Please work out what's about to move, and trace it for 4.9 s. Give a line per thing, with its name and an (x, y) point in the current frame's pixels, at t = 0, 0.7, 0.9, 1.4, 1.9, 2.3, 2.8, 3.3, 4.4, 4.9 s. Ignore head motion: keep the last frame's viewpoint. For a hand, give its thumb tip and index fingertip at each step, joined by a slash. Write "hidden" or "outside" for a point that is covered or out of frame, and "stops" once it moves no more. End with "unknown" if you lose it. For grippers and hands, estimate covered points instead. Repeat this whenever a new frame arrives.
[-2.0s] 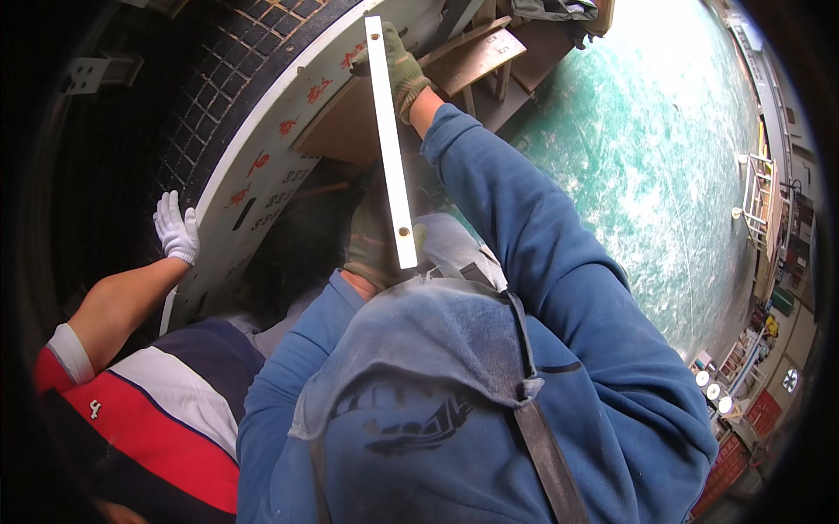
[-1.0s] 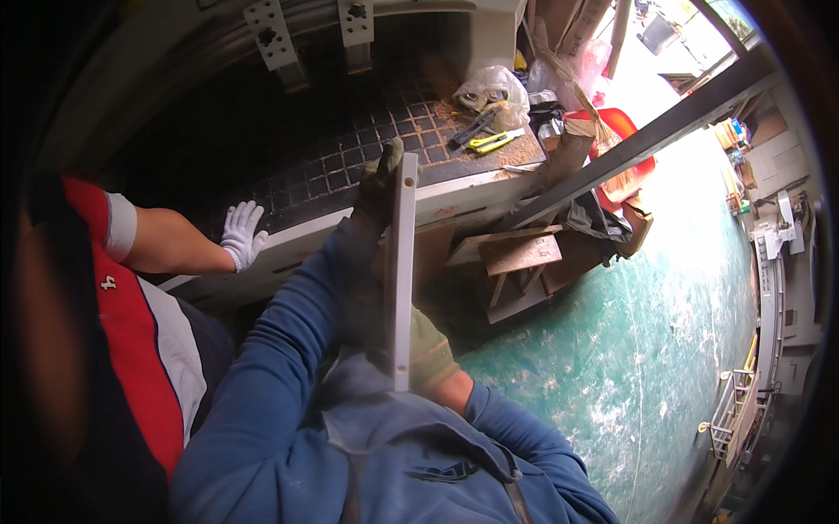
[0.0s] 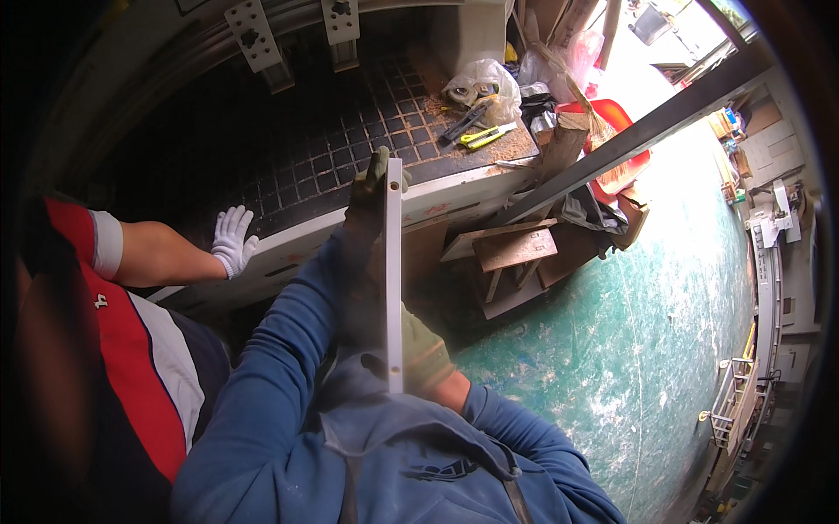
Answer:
white square drilled panel with label: (393, 272) (435, 269) (452, 279) (438, 273) (357, 243) (315, 189) (329, 188) (331, 154) (320, 113) (312, 106)
left hand: (378, 153)/(404, 177) (353, 279)/(358, 252) (403, 363)/(403, 338) (420, 350)/(417, 334) (291, 286)/(293, 267) (235, 269)/(241, 238) (284, 220)/(283, 208) (306, 187)/(282, 161) (301, 168)/(283, 130) (295, 174)/(269, 150)
right hand: (376, 352)/(389, 306) (513, 274)/(511, 265) (536, 210)/(502, 201) (469, 169)/(460, 149) (432, 199)/(446, 166) (372, 219)/(367, 202) (373, 176)/(383, 161) (364, 140)/(381, 125) (349, 143)/(349, 109) (339, 129)/(335, 104)

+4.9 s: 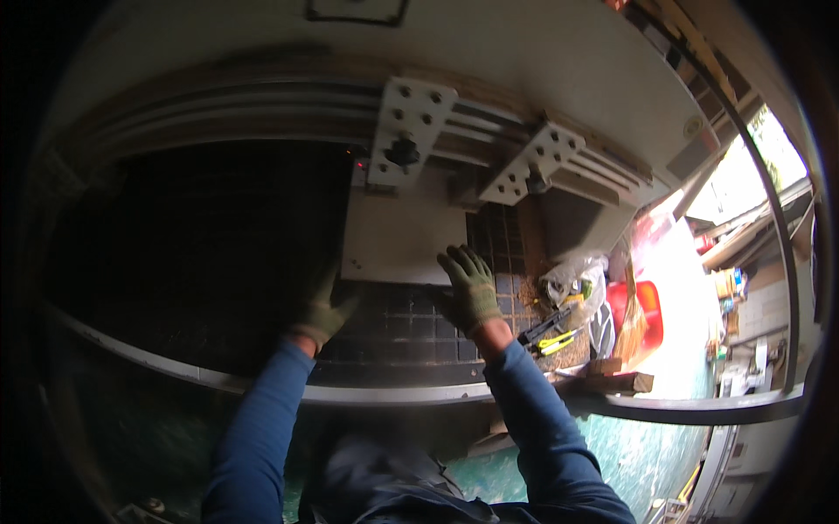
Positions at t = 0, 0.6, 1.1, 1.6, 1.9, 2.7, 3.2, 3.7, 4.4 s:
left hand: (356, 303)/(335, 259) (264, 327)/(245, 311) (258, 327)/(238, 312) (254, 320)/(234, 301) (250, 317)/(228, 302) (245, 313)/(225, 299) (248, 313)/(227, 300) (250, 324)/(228, 308) (254, 322)/(234, 307)
right hand: (431, 287)/(440, 256) (383, 52)/outside (396, 140)/(403, 89) (425, 326)/(440, 305) (422, 328)/(438, 306) (418, 322)/(433, 302) (418, 321)/(434, 299) (425, 330)/(440, 309) (430, 330)/(445, 309)

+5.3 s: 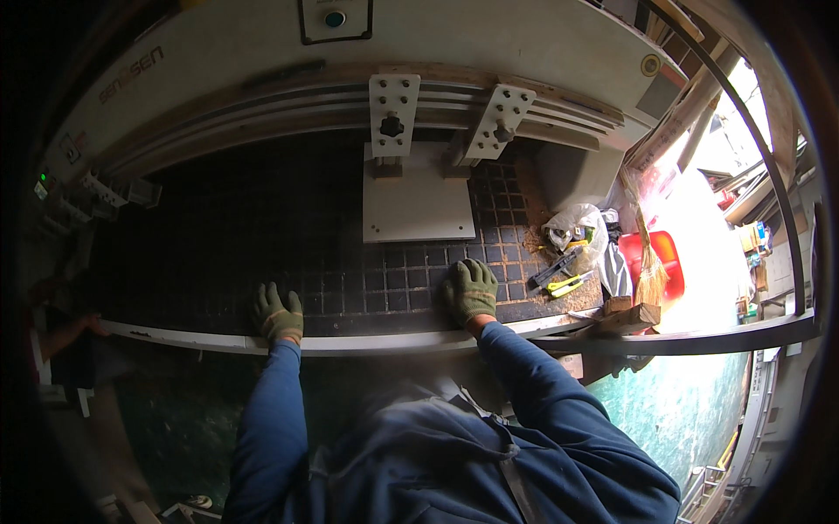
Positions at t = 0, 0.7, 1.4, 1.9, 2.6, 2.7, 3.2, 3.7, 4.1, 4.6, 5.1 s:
white square drilled panel with label: (416, 195) (416, 195) (416, 195) (416, 195) (397, 259) (397, 287) (389, 350) (334, 479) outside outside outside
right hand: (447, 284)/(459, 265) (447, 285)/(459, 264) (447, 285)/(459, 264) (445, 271)/(456, 248) (410, 296)/(440, 263) (412, 326)/(441, 292) (440, 348)/(450, 330) (367, 427)/(324, 410) (218, 512)/(203, 509) outside outside

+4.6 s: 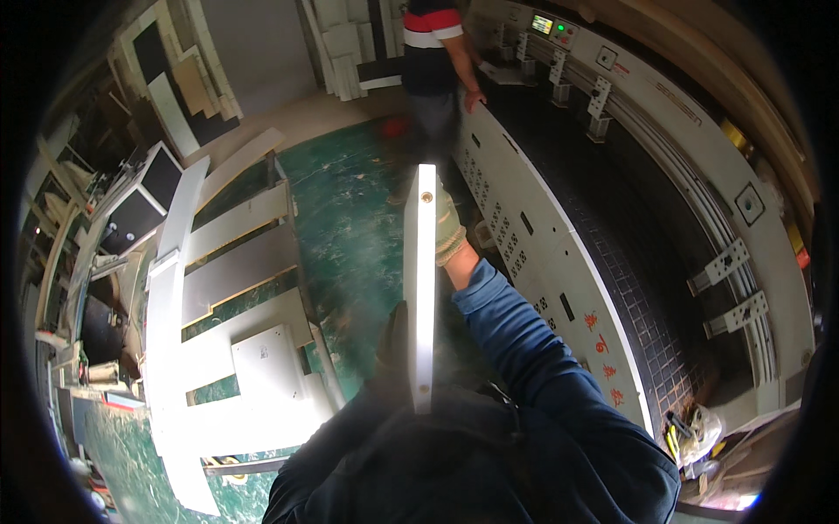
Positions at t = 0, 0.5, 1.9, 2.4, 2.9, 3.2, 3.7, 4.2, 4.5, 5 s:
white square drilled panel with label: (422, 288) (427, 286) (424, 237) (324, 366) (355, 375) (308, 388) (228, 429) (220, 428) stops
left hand: (429, 340)/(409, 309) (441, 335)/(424, 309) (425, 313)/(408, 291) (277, 330)/(268, 316) (352, 424)/(347, 416) (312, 439)/(316, 428) (244, 457)/(246, 451) (261, 419)/(244, 420) (273, 403)/(257, 404) (272, 424)/(277, 420)
right hand: (409, 194)/(402, 189) (404, 197)/(399, 178) (430, 181)/(429, 159) (400, 384)/(360, 352) (404, 349)/(391, 334) (338, 344)/(330, 332) (378, 386)/(383, 382) (321, 373)/(328, 369) (312, 383)/(318, 377) (310, 376)/(322, 373)

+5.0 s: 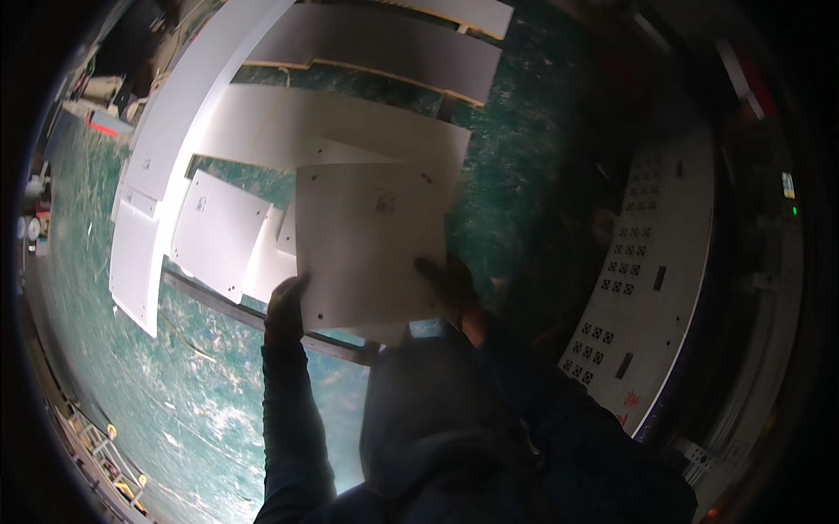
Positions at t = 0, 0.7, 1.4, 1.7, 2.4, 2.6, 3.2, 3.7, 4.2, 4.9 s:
white square drilled panel with label: (371, 244) (653, 339) (641, 433) (641, 441) (651, 439) stops
left hand: (309, 282)/(313, 273) (559, 323)/(567, 295) (623, 405)/(645, 388) (628, 418)/(647, 405) (633, 408)/(653, 409) (632, 410)/(652, 415) (636, 414)/(655, 417) (657, 369)/(671, 360) (659, 354)/(666, 341) (659, 352)/(667, 342)
right hand: (418, 263)/(423, 260) (623, 368)/(628, 356) (612, 449)/(602, 451) (613, 456)/(604, 461) (619, 440)/(631, 451) (620, 444)/(629, 456) (623, 446)/(632, 456) (669, 457)/(678, 462) (721, 447)/(731, 449) (626, 458)/(629, 463)

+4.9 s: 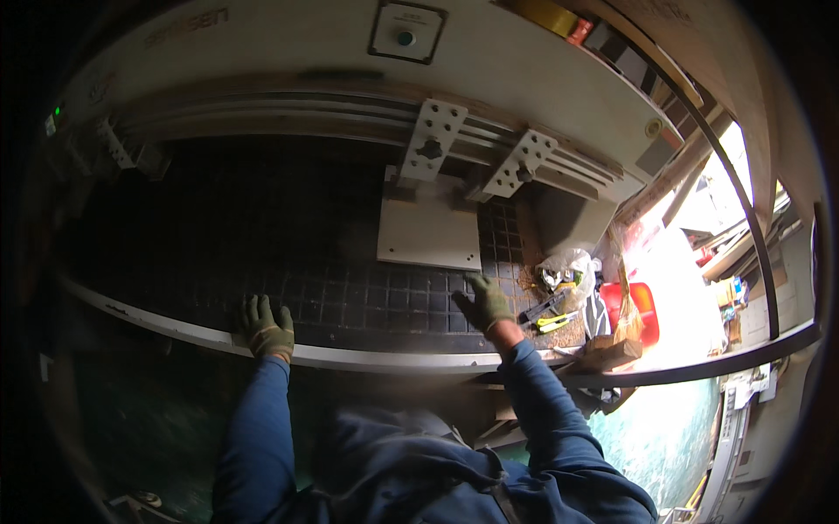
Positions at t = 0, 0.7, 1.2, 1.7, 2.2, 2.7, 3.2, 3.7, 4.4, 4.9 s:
right hand: (451, 293)/(461, 272) (443, 325)/(456, 308) (441, 324)/(455, 308) (441, 324)/(456, 308) (440, 325)/(456, 308) (442, 325)/(456, 308) (443, 325)/(457, 308) (443, 326)/(457, 309) (448, 326)/(461, 310) (388, 274)/(420, 247)

